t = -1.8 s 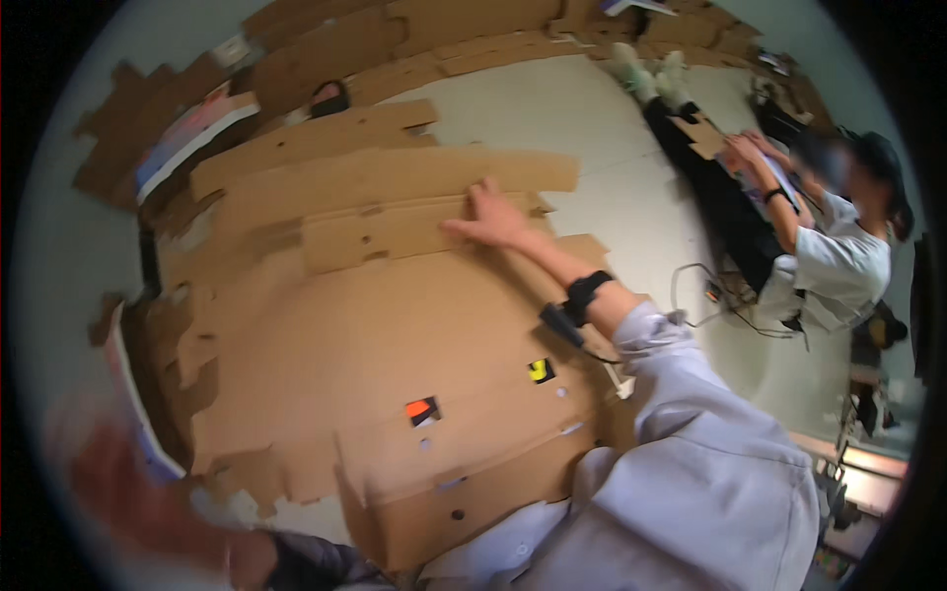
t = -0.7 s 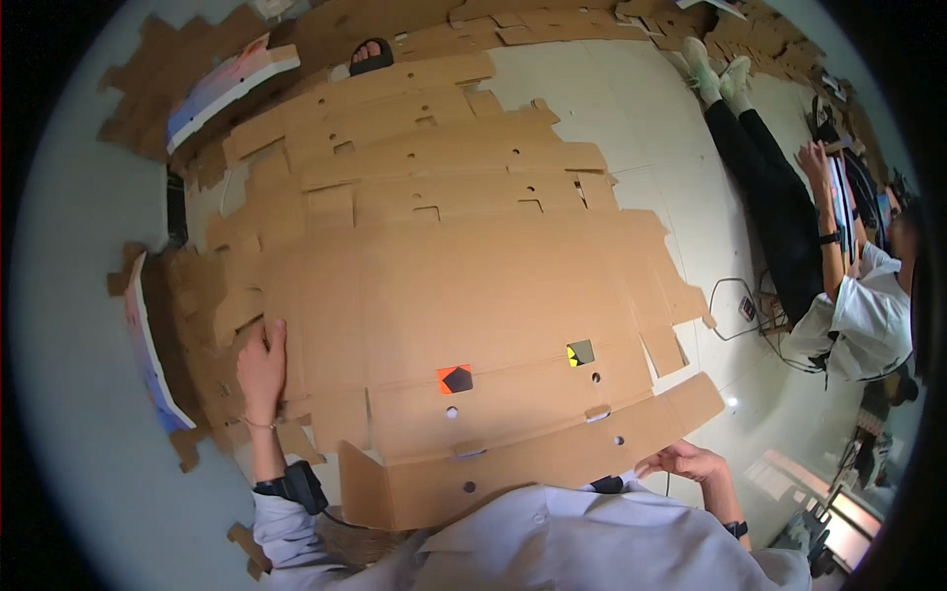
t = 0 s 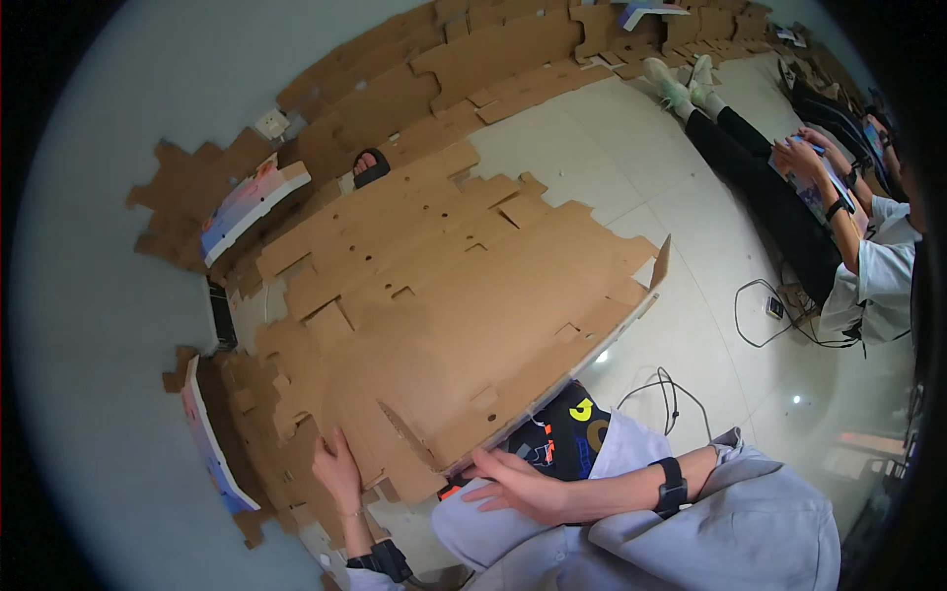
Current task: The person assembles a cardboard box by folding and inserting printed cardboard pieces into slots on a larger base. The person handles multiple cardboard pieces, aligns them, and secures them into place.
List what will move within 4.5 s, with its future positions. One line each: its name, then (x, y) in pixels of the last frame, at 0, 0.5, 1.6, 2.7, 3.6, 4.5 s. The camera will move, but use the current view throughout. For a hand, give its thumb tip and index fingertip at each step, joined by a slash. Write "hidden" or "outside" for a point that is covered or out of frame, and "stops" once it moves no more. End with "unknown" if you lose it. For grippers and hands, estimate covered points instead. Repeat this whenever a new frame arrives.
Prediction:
printed die-cut cardboard box blank: (466, 332) (418, 297) (609, 64) (614, 132) stops
printed die-cut cardboard box blank: (400, 244) (400, 244) (400, 244) (403, 325) (430, 334) (375, 381)
left hand: (337, 432)/(330, 440) (342, 462)/(323, 458) (513, 87)/(470, 77) (370, 442)/(357, 434) (387, 438)/(358, 407) (335, 555)/(289, 504)
right hand: (474, 450)/(469, 453) (483, 415)/(466, 420) (766, 163)/(731, 130) (607, 283)/(596, 283) (651, 311)/(653, 316) (690, 280)/(676, 272)

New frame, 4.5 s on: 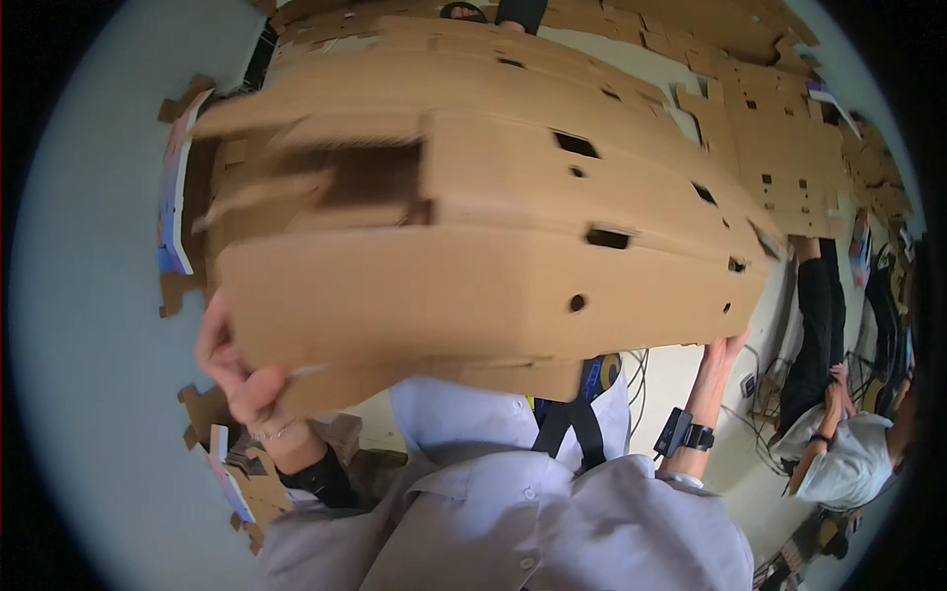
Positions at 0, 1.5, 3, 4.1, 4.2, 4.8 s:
printed die-cut cardboard box blank: (496, 148) (502, 155) (518, 148) (522, 134) (524, 135) (515, 136)
left hand: (268, 371)/(235, 266) (458, 306)/(461, 284) (521, 342)/(518, 283) (505, 304)/(500, 268) stops
right hand: (742, 304)/(737, 287) (741, 222)/(730, 222) (608, 301)/(622, 242) (601, 275)/(618, 221) (600, 273)/(617, 220) (596, 281)/(613, 227)

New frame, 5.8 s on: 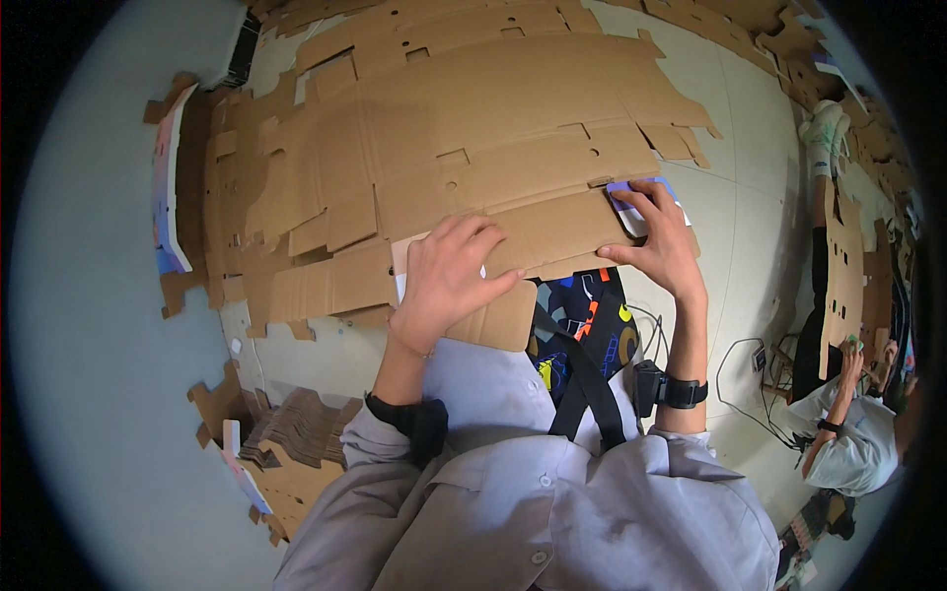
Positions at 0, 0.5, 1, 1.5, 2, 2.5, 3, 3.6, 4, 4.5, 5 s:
printed die-cut cardboard box blank: (496, 103) (493, 103) (485, 103) (495, 100) (486, 103) (500, 101) (507, 87) stops
left hand: (513, 272)/(497, 239) (512, 271)/(496, 241) (487, 242)/(465, 216) (459, 140)/(434, 149) (509, 209)/(484, 134) (510, 198)/(489, 151) (509, 114)/(480, 126) (506, 113)/(470, 122) (512, 115)/(475, 122) (513, 117)/(475, 124) (511, 121)/(472, 129)
right hand: (602, 255)/(618, 192) (604, 250)/(620, 194) (601, 204)/(619, 184) (558, 124)/(572, 123) (556, 169)/(567, 123) (543, 195)/(558, 146) (530, 113)/(563, 115) (524, 107)/(565, 116) (531, 110)/(572, 123) (528, 114)/(575, 124) (528, 117)/(575, 125)

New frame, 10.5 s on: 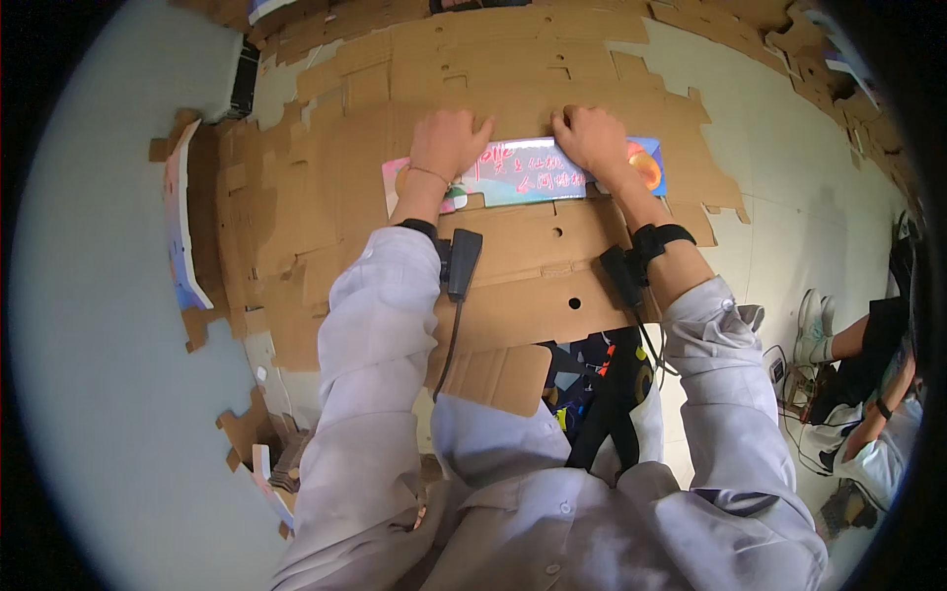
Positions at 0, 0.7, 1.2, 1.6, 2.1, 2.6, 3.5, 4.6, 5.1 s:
printed die-cut cardboard box blank: (518, 103) (533, 261) (535, 317) (521, 290) (534, 277) (535, 264) stops
left hand: (493, 121)/(469, 131) (530, 393)/(493, 376) (552, 498)/(535, 490) (445, 340)/(440, 328) (369, 205)/(349, 192) (303, 185)/(321, 175) (390, 224)/(387, 212) (383, 218)/(380, 210) (383, 218)/(381, 209)
right hand: (557, 114)/(571, 126) (592, 327)/(625, 330) (684, 188)/(686, 168) (635, 156)/(635, 158) (656, 149)/(659, 152) (674, 159)/(670, 161) (722, 173)/(691, 171) (720, 179)/(684, 181) (716, 182)/(687, 180)

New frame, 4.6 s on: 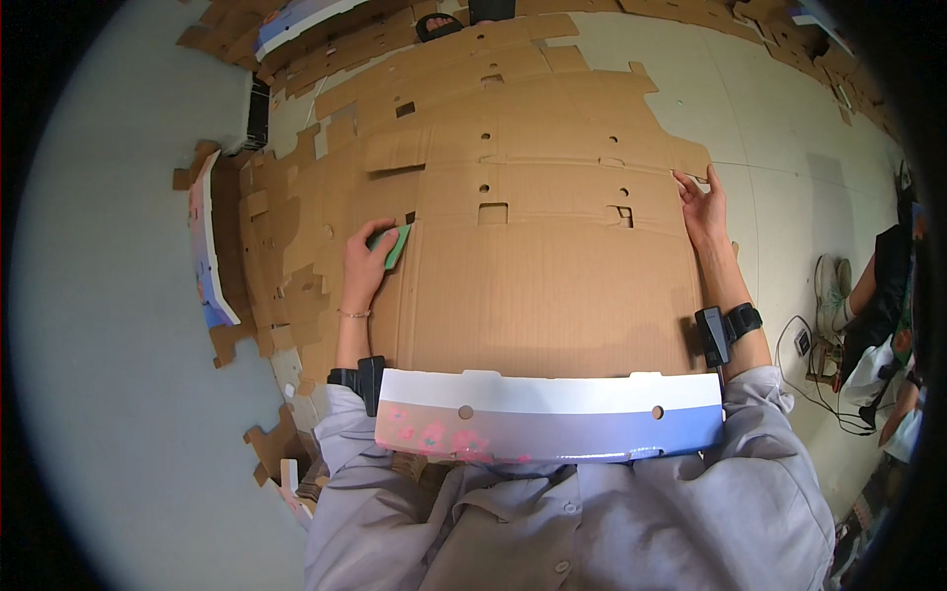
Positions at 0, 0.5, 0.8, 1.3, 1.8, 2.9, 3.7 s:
right hand: (710, 166)/(675, 172) (708, 170)/(680, 172) (704, 168)/(679, 174) (702, 167)/(688, 167) (699, 171)/(688, 166) (699, 171)/(688, 166) (672, 178)/(703, 140)

